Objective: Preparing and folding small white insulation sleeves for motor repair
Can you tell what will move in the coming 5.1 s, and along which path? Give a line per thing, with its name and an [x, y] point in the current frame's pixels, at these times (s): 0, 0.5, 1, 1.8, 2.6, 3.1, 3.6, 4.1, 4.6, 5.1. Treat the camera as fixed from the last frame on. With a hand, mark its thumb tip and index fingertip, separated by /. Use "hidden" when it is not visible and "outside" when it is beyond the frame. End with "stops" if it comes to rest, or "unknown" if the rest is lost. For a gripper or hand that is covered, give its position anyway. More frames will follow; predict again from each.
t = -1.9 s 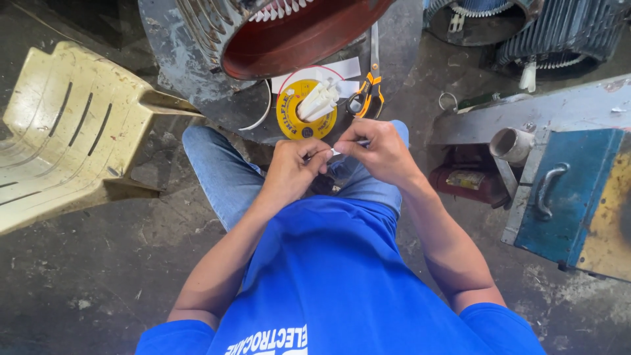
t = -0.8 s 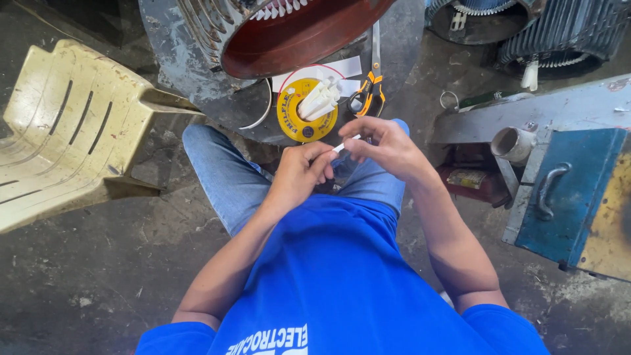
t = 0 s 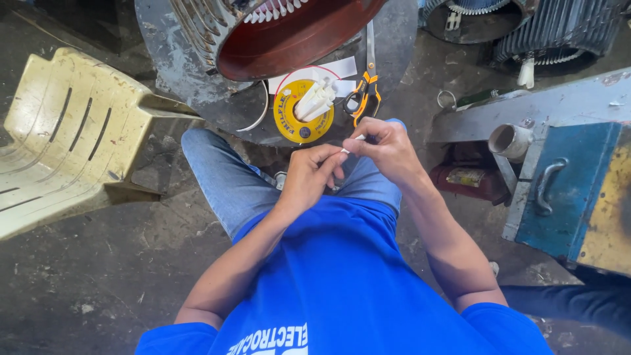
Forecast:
white insulation paper strip: [344, 151] [350, 150] [349, 154] [348, 149] [346, 146] [339, 155] [336, 154] [333, 152] [328, 156] [327, 155]
left hand: [344, 154]/[351, 156] [347, 154]/[354, 160] [346, 155]/[352, 162] [346, 148]/[352, 157] [335, 147]/[349, 158] [330, 157]/[335, 146] [333, 153]/[338, 152] [321, 158]/[324, 142] [324, 154]/[329, 155] [321, 153]/[326, 150]
right hand: [340, 145]/[347, 147] [351, 137]/[352, 146] [353, 142]/[356, 147] [351, 133]/[351, 143] [340, 158]/[347, 143] [341, 160]/[340, 146] [342, 152]/[340, 155] [337, 155]/[338, 149] [333, 154]/[331, 157] [335, 155]/[332, 155]

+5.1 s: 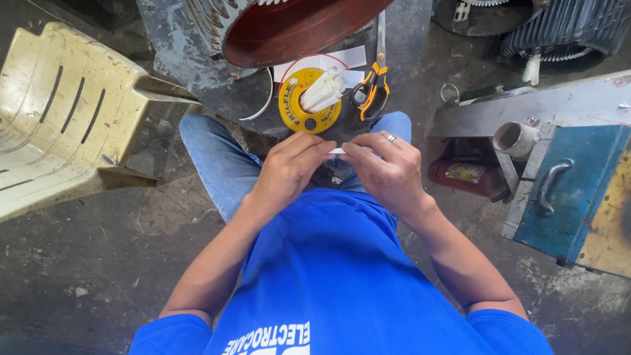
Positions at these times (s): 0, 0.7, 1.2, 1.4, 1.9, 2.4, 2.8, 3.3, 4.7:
white insulation paper strip: [338, 151] [341, 150] [343, 152] [346, 150] [347, 154] [354, 152] [352, 153] [350, 148] [356, 157]
left hand: [333, 148]/[338, 145] [339, 150]/[343, 141] [338, 149]/[340, 151] [333, 148]/[334, 144] [341, 150]/[341, 152] [340, 151]/[339, 146] [348, 152]/[348, 151] [341, 145]/[337, 146] [351, 154]/[352, 152]
right hand: [347, 150]/[344, 150] [346, 149]/[344, 144] [351, 148]/[346, 152] [356, 152]/[355, 145] [351, 152]/[350, 151] [360, 155]/[361, 144] [359, 152]/[355, 152] [360, 154]/[363, 142] [362, 156]/[360, 154]

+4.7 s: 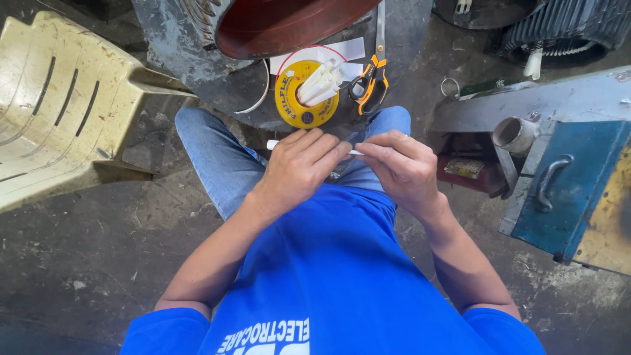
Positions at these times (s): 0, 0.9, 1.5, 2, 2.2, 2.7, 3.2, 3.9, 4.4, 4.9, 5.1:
white insulation paper strip: [352, 152] [335, 126] [307, 89] hidden hidden hidden hidden hidden hidden hidden hidden
white insulation paper strip: hidden hidden hidden hidden hidden [315, 138] [328, 146] [332, 125] [326, 139] stops
left hand: [347, 149]/[348, 147] [323, 140]/[312, 111] [260, 113]/[253, 100] [267, 105]/[259, 104] [268, 98]/[262, 98] [308, 154]/[307, 153] [318, 140]/[316, 131] [329, 132]/[327, 112] [323, 134]/[326, 135] [324, 131]/[326, 138] [329, 140]/[328, 139]
right hand: [359, 152]/[357, 149] [372, 129]/[371, 122] [326, 92]/[318, 70] [322, 114]/[342, 73] [340, 126]/[364, 89] [339, 151]/[327, 139] [339, 154]/[334, 152] [334, 132]/[334, 123] [328, 140]/[326, 138] [328, 142]/[327, 144] [329, 141]/[330, 145]

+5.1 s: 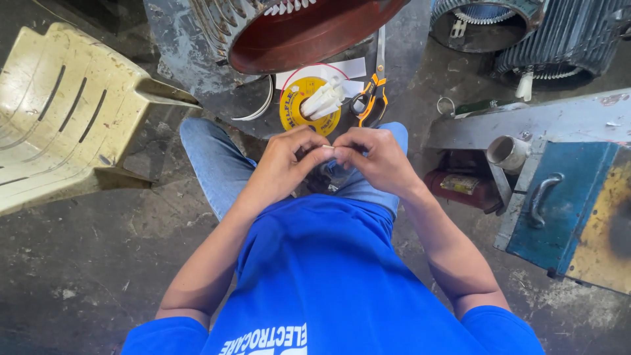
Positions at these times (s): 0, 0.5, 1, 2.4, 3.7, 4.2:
white insulation paper strip: [328, 148] [329, 154] [334, 153] [332, 163] [337, 170] [340, 164]
left hand: [332, 150]/[330, 149] [329, 144]/[330, 153] [330, 146]/[326, 153] [324, 161]/[328, 166] [328, 172]/[336, 178] [328, 166]/[335, 172]
right hand: [332, 151]/[332, 155] [331, 151]/[332, 160] [339, 153]/[336, 157] [337, 164]/[337, 163] [341, 168]/[343, 168] [349, 157]/[346, 158]

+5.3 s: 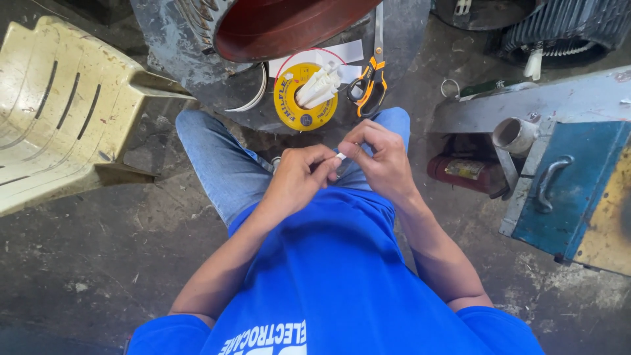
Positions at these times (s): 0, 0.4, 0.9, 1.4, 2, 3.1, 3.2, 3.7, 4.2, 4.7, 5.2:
white insulation paper strip: [340, 157] [340, 153] [337, 153] [345, 152] [360, 142] [342, 153] [343, 154] [341, 151] [340, 154] [345, 153] [355, 153]
left hand: [337, 160]/[342, 169] [336, 153]/[341, 164] [334, 152]/[337, 168] [338, 155]/[343, 166] [337, 147]/[346, 144] [338, 153]/[344, 146] [338, 152]/[345, 147] [335, 159]/[341, 141] [337, 153]/[340, 149] [344, 153]/[348, 145] [339, 151]/[345, 144]
right hand: [337, 145]/[345, 152] [342, 146]/[342, 147] [334, 143]/[339, 147] [346, 137]/[347, 147] [348, 148]/[348, 144] [348, 156]/[345, 149] [348, 155]/[346, 149] [347, 153]/[349, 147] [346, 152]/[340, 151] [351, 150]/[348, 148] [362, 155]/[362, 148]

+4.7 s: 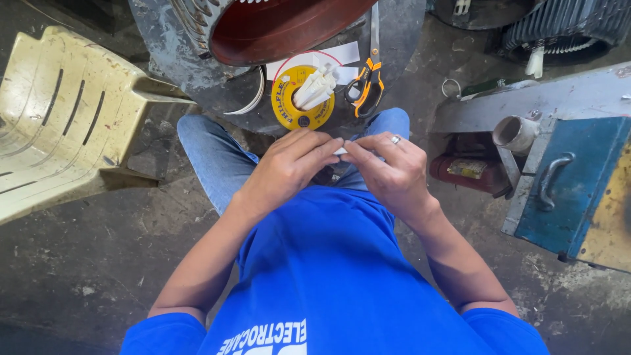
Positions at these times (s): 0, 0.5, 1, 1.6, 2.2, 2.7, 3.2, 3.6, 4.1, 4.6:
white insulation paper strip: [340, 152] [349, 151] [350, 148] [350, 149] [351, 143] [353, 138] [352, 133] [355, 138] [349, 138] [321, 112]
left hand: [339, 152]/[343, 144] [334, 150]/[340, 143] [343, 147]/[345, 144] [344, 147]/[344, 144] [340, 144]/[345, 136] [345, 140]/[347, 137] [346, 135]/[348, 125] [349, 140]/[353, 134] [346, 138]/[347, 134] [268, 123]/[258, 102]
right hand: [346, 149]/[344, 146] [357, 153]/[357, 146] [356, 142]/[353, 145] [352, 150]/[350, 147] [360, 147]/[359, 141] [355, 137]/[352, 134] [360, 136]/[359, 129] [361, 135]/[359, 136] [351, 140]/[352, 129] [349, 112]/[349, 103]

